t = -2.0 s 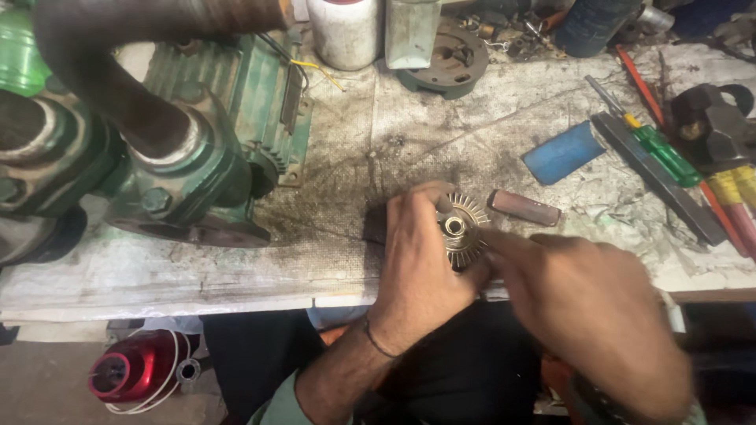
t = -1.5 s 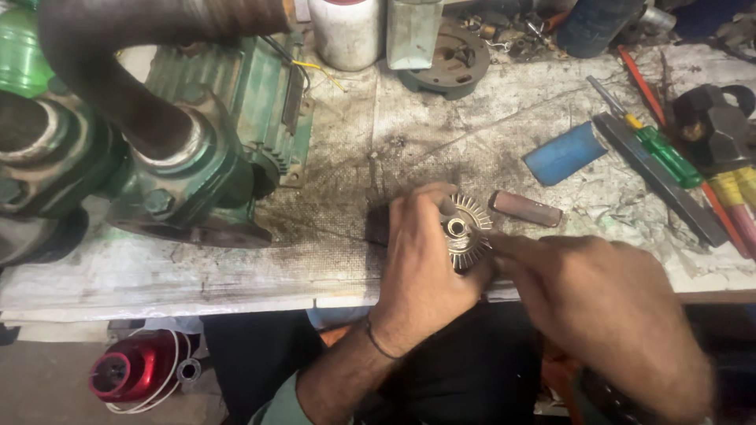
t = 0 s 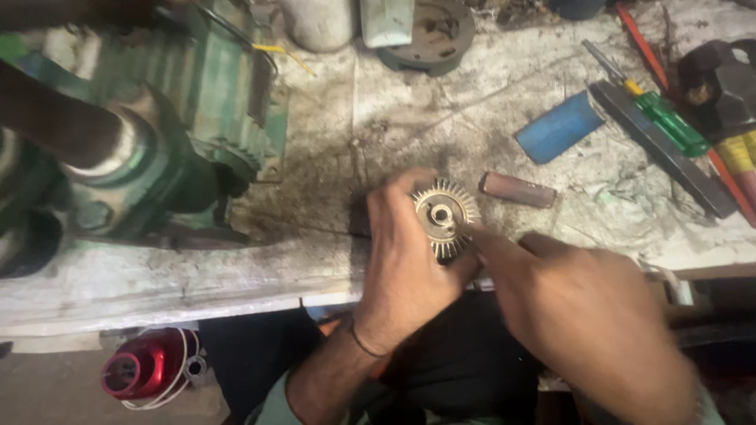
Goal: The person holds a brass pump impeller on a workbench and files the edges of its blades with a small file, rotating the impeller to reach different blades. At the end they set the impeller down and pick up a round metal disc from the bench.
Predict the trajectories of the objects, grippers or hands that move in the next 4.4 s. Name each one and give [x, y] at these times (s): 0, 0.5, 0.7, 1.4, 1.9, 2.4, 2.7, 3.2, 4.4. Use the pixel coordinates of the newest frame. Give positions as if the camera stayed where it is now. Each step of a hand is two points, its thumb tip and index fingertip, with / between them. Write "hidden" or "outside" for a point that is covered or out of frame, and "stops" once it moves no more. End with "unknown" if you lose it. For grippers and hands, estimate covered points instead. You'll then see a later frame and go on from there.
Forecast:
right hand: [511, 282]/[486, 231] [502, 267]/[487, 236] [495, 266]/[481, 234] [501, 264]/[489, 235] [495, 254]/[494, 239] [491, 249]/[480, 222] [507, 256]/[490, 226] [505, 245]/[497, 228] [493, 239]/[483, 222]

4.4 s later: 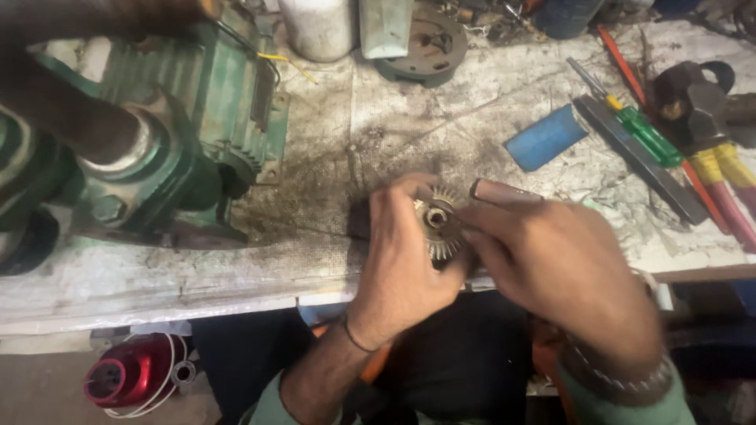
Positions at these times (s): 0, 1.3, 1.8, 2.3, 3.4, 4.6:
left hand: [469, 247]/[428, 183] [477, 246]/[428, 188] [474, 240]/[431, 181] [472, 241]/[436, 177] [474, 243]/[434, 175] [476, 243]/[414, 176]
right hand: [484, 245]/[474, 228] [496, 253]/[492, 234] [502, 240]/[489, 218] [485, 239]/[494, 232] [498, 249]/[492, 236] [517, 270]/[503, 235]

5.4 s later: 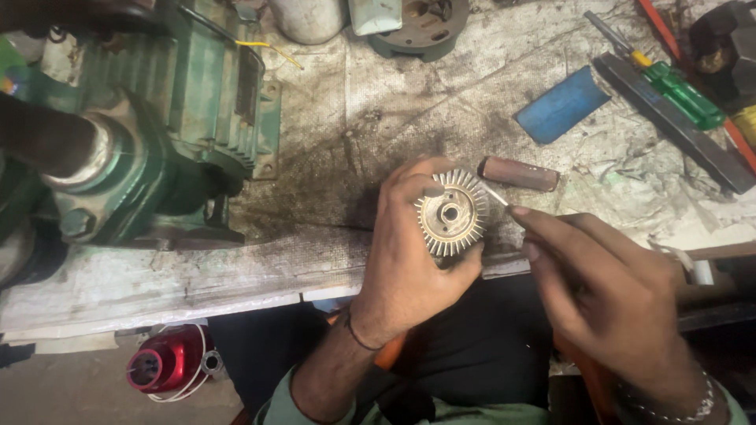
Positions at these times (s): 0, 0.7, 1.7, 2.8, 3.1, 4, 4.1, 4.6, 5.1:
small file with yellow-brown handle: [509, 207] [515, 191] [520, 191] [496, 235] [494, 234] [494, 243] [490, 231] [490, 232] [494, 204]
left hand: [479, 245]/[438, 179] [483, 243]/[448, 182] [507, 233]/[427, 172] [456, 213]/[460, 192] [448, 216]/[456, 191] [483, 232]/[448, 193] [496, 224]/[448, 191] [488, 229]/[429, 173] [489, 221]/[420, 158]
right hand: [537, 251]/[523, 211] [530, 223]/[527, 191] [541, 220]/[536, 192] [513, 283]/[504, 239] [512, 289]/[503, 244] [512, 291]/[495, 244] [513, 278]/[505, 240] [516, 280]/[498, 236] [518, 233]/[521, 216]

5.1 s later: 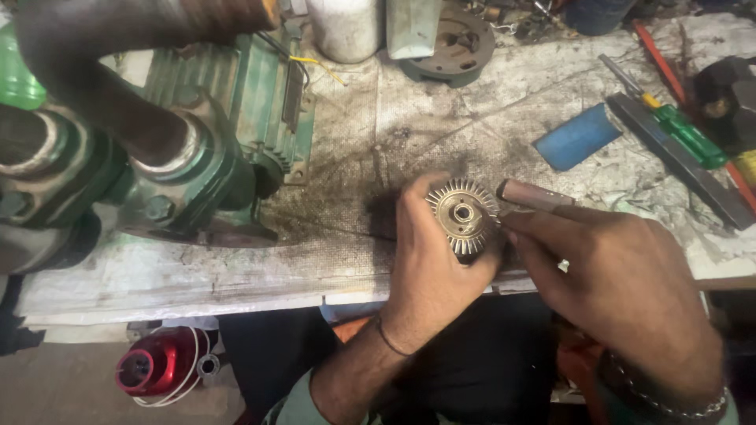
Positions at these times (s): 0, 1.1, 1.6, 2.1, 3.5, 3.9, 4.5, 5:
small file with yellow-brown handle: [506, 222] [515, 229] hidden hidden hidden [517, 236] hidden hidden
left hand: [502, 237]/[441, 173] [513, 248]/[452, 183] [508, 249]/[450, 180] [513, 244]/[451, 178] [510, 243]/[455, 177] [511, 241]/[448, 178] [516, 249]/[454, 183] [516, 247]/[452, 184]
right hand: [528, 250]/[531, 235] [525, 252]/[519, 236] [531, 253]/[520, 235] [522, 254]/[513, 233] [525, 256]/[515, 233] [551, 278]/[538, 248] [537, 268]/[514, 232] [524, 261]/[504, 228]

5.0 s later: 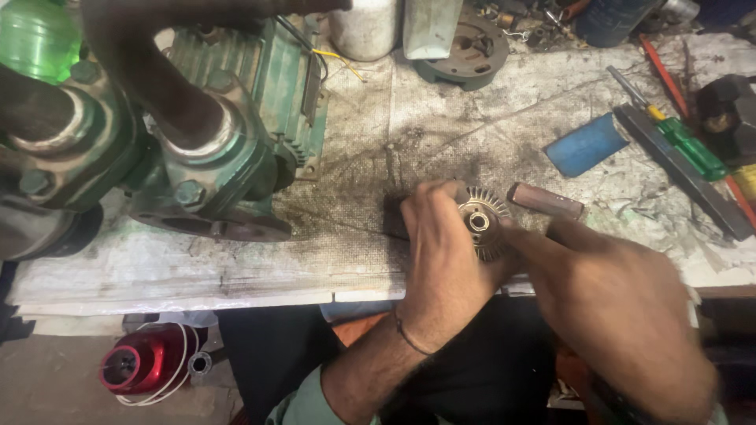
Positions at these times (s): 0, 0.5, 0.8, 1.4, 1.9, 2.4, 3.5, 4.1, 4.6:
brass pump impeller: [478, 223] [478, 224] [477, 223] [475, 220] [480, 220] [480, 219] [454, 198] [450, 201] [446, 203]
small file with yellow-brown handle: hidden hidden hidden [528, 260] [493, 243] [489, 244] [577, 223] [572, 228] [545, 193]
left hand: [520, 252]/[461, 187] [515, 246]/[462, 186] [515, 249]/[458, 184] [522, 249]/[455, 176] [512, 260]/[457, 179] [511, 253]/[459, 182] [483, 238]/[438, 179] [370, 194]/[398, 145] [461, 242]/[433, 176]
right hand: [528, 266]/[508, 232] [524, 267]/[502, 226] [520, 256]/[509, 229] [545, 294]/[538, 252] [518, 288]/[498, 237] [518, 287]/[507, 249] [581, 250]/[575, 206] [583, 260]/[574, 215] [525, 210]/[537, 173]

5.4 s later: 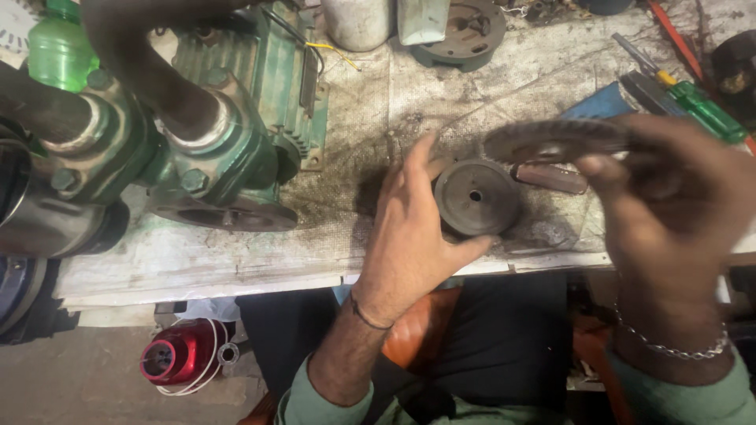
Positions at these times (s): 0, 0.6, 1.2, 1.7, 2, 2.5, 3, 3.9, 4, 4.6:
brass pump impeller: [555, 142] [522, 176] [491, 189] [488, 193] [488, 194] [490, 193] [496, 204] [479, 196] [482, 197] [489, 201]
small file with yellow-brown handle: hidden hidden [593, 162] [590, 168] [589, 168] [589, 166] [584, 160] [536, 228] [531, 235] [512, 229]
left hand: [489, 238]/[428, 127] [489, 240]/[422, 140] [511, 250]/[451, 132] [511, 248]/[459, 140] [511, 249]/[462, 149] [510, 252]/[466, 151] [503, 259]/[476, 158] [502, 233]/[448, 144] [518, 234]/[448, 142] [523, 236]/[452, 145]
right hand: [568, 160]/[583, 131] [527, 173]/[517, 149] [533, 196]/[516, 180] [535, 195]/[516, 177] [533, 197]/[512, 177] [536, 193]/[517, 176] [533, 182]/[511, 164] [556, 259]/[540, 217] [546, 264]/[531, 221] [537, 273]/[523, 232]

